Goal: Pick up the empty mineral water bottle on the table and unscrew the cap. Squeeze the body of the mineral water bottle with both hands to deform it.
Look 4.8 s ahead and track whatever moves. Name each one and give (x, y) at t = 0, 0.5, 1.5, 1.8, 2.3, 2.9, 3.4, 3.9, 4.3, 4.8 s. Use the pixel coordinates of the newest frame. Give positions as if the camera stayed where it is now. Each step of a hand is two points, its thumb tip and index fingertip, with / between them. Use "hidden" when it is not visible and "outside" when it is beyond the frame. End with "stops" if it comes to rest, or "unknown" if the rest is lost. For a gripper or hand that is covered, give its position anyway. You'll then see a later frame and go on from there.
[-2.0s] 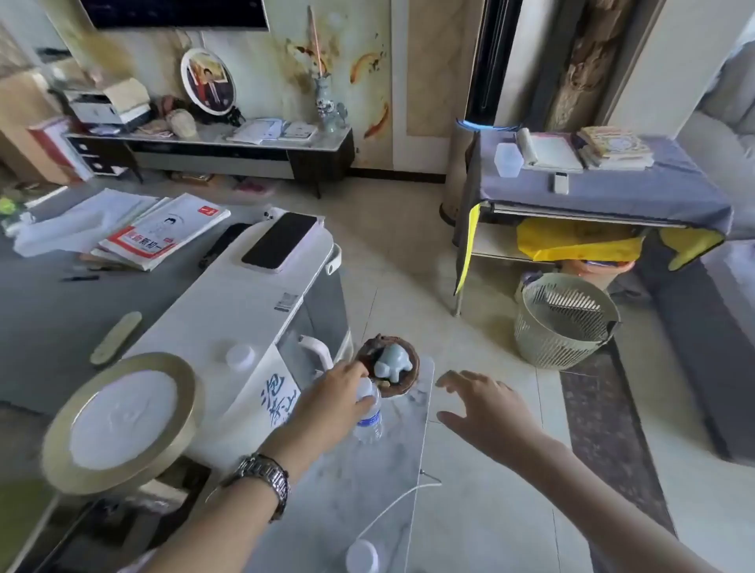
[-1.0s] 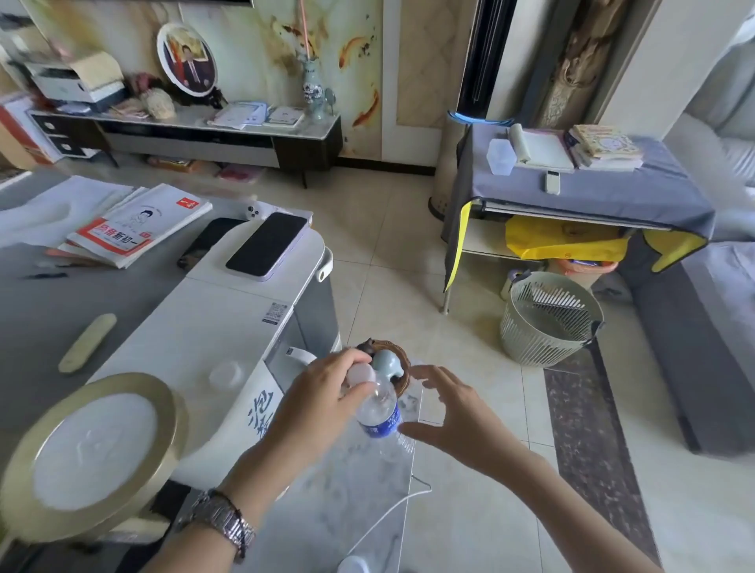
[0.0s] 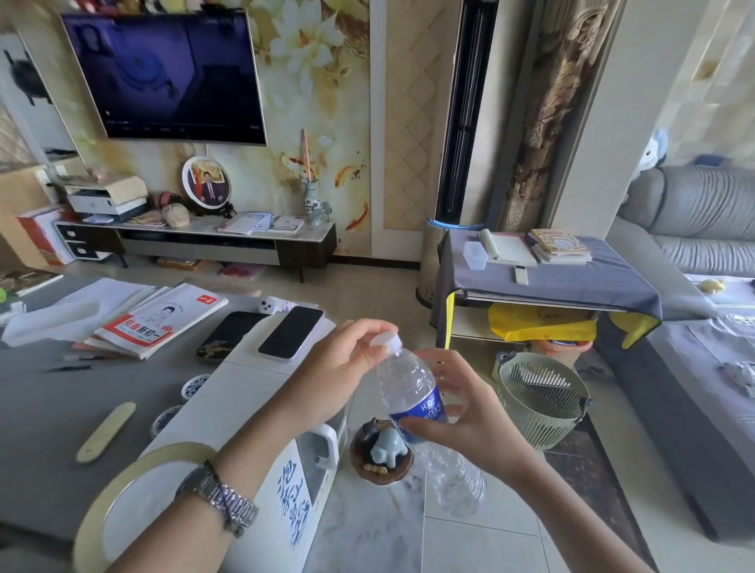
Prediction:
clear plastic water bottle with blue label: (425, 425) (430, 427) (432, 432) (415, 425) (380, 415) (398, 411) (456, 351) (443, 341) (441, 353) (444, 362)
white bottle cap: (386, 343) (385, 350) (312, 366) (295, 369) (261, 404) (264, 405) stops
left hand: (386, 342)/(401, 329) (387, 357)/(405, 330) (378, 346)/(367, 352) (309, 378)/(307, 356) (269, 409)/(265, 393) (279, 397)/(266, 368) (447, 398)/(438, 357) (463, 397)/(446, 361) (450, 414)/(435, 362) (448, 420)/(434, 369)
right hand: (405, 424)/(413, 360) (399, 434)/(416, 363) (398, 445)/(410, 368) (384, 434)/(398, 362) (350, 428)/(365, 357) (367, 417)/(385, 349) (455, 323)/(473, 285) (455, 403)/(475, 334) (445, 424)/(451, 365) (442, 429)/(451, 366)

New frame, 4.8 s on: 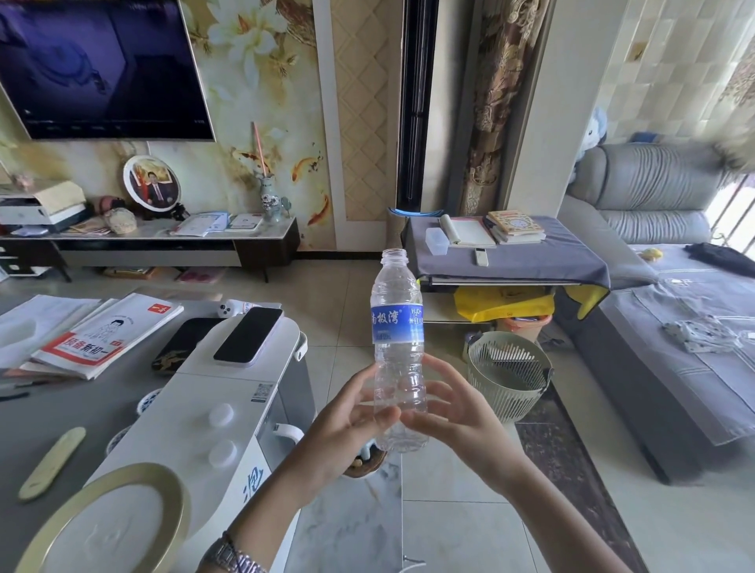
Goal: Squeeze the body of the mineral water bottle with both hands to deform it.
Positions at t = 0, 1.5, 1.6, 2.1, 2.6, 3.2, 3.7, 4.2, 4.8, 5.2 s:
clear plastic water bottle with blue label: (399, 351) (406, 372) (410, 370) (408, 384) (416, 396) (413, 401) (409, 411) (411, 419) (404, 423) (402, 430)
left hand: (405, 408)/(391, 359) (415, 427)/(388, 392) (420, 426)/(392, 391) (411, 406)/(391, 362) (414, 413)/(394, 374) (414, 420)/(394, 374) (420, 396)/(398, 350) (422, 400)/(392, 359) (417, 402)/(385, 360) (411, 393)/(389, 360)
right hand: (400, 418)/(407, 354) (412, 403)/(419, 358) (414, 396)/(420, 359) (410, 401)/(416, 363) (413, 408)/(423, 373) (421, 389)/(435, 346) (416, 395)/(426, 351) (415, 396)/(429, 362) (404, 393)/(419, 361) (414, 378)/(413, 354)

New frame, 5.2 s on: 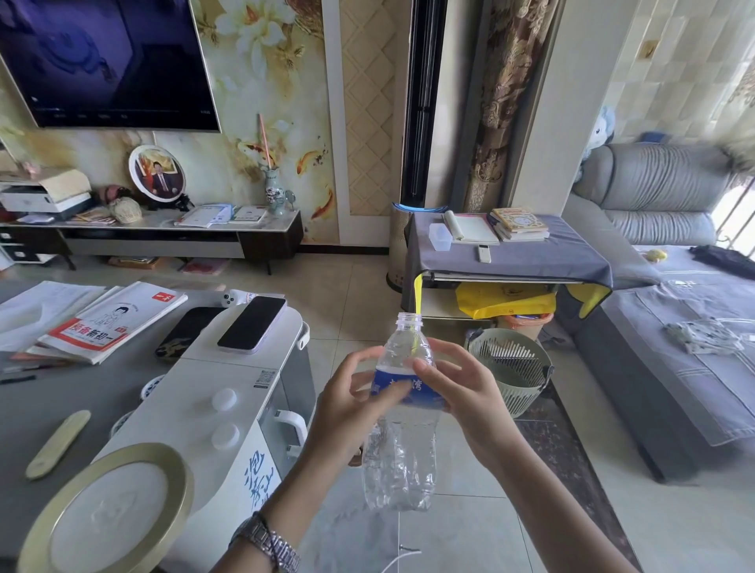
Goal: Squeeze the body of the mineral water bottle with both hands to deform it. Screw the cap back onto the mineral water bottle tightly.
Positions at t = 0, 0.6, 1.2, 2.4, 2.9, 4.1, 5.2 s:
clear plastic water bottle with blue label: (402, 416) (402, 423) (402, 435) (338, 449) (342, 451) (451, 443) (447, 464)
white bottle cap: (225, 437) (225, 437) (225, 437) hidden (238, 413) (386, 368) (373, 384)
left hand: (411, 380)/(391, 348) (409, 363)/(396, 340) (408, 365)/(395, 350) (245, 432)/(232, 398) (259, 407)/(259, 399) (391, 378)/(398, 360) (376, 393)/(384, 374)
right hand: (415, 365)/(414, 342) (408, 370)/(410, 351) (406, 372)/(411, 359) (341, 413)/(341, 385) (343, 416)/(342, 389) (439, 401)/(426, 373) (430, 412)/(415, 390)

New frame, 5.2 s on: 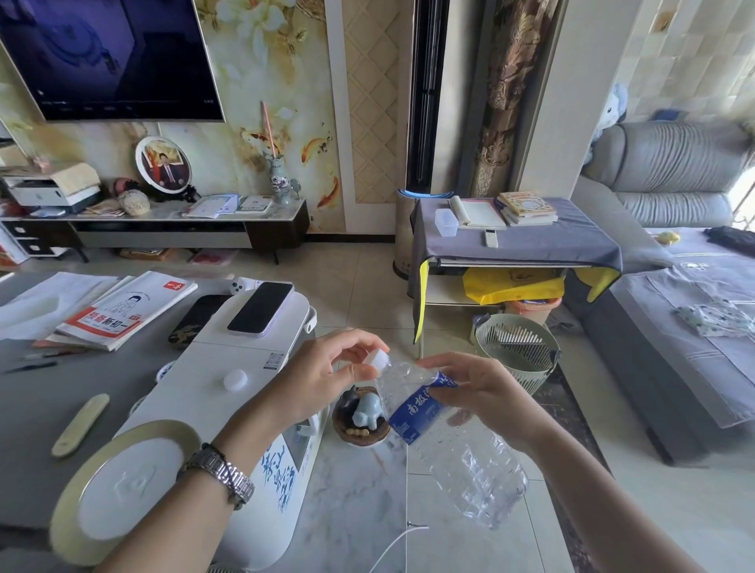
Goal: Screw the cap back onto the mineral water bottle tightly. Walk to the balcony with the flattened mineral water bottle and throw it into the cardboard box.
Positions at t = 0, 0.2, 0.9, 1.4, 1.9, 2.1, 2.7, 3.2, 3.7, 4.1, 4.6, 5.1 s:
clear plastic water bottle with blue label: (451, 437) (450, 434) (468, 399) (689, 410) outside outside outside outside outside hidden hidden hidden
white bottle cap: (377, 360) (380, 354) (470, 306) (735, 311) outside outside outside outside outside hidden hidden hidden
left hand: (381, 370)/(388, 352) (382, 356)/(388, 342) (406, 395)/(407, 404) (588, 368)/(598, 376) outside outside outside outside outside outside unknown
right hand: (434, 389)/(419, 367) (431, 390)/(418, 369) (487, 371)/(490, 348) (720, 386)/(720, 364) outside outside outside outside outside unknown

